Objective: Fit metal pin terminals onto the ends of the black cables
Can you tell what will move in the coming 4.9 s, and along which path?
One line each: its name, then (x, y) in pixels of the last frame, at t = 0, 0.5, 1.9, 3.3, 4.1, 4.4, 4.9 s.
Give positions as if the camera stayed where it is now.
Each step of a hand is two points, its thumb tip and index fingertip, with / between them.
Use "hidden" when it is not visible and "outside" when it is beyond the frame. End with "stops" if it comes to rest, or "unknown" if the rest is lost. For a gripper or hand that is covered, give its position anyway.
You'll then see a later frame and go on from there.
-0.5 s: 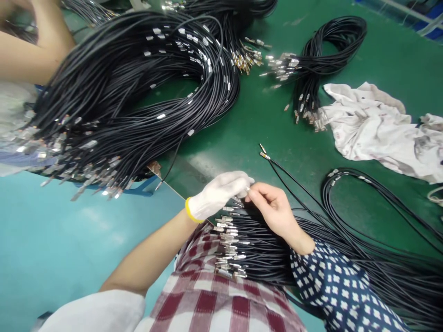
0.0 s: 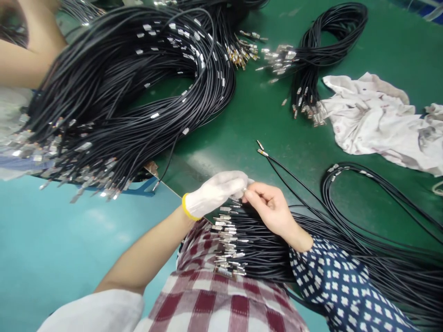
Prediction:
black cable with metal pin terminal: (246, 191) (245, 191) (245, 190) (239, 190) (238, 195) (237, 190) (231, 195)
left hand: (245, 181)/(238, 194) (249, 182)/(255, 184) (247, 179)/(252, 181) (259, 136)/(269, 170) (264, 140)/(273, 174) (263, 139)/(274, 170) (253, 131)/(265, 158)
right hand: (243, 191)/(244, 205) (243, 191)/(245, 206) (243, 191)/(243, 203) (237, 190)/(238, 203) (237, 191)/(238, 203) (236, 189)/(237, 202) (233, 199)/(224, 194)

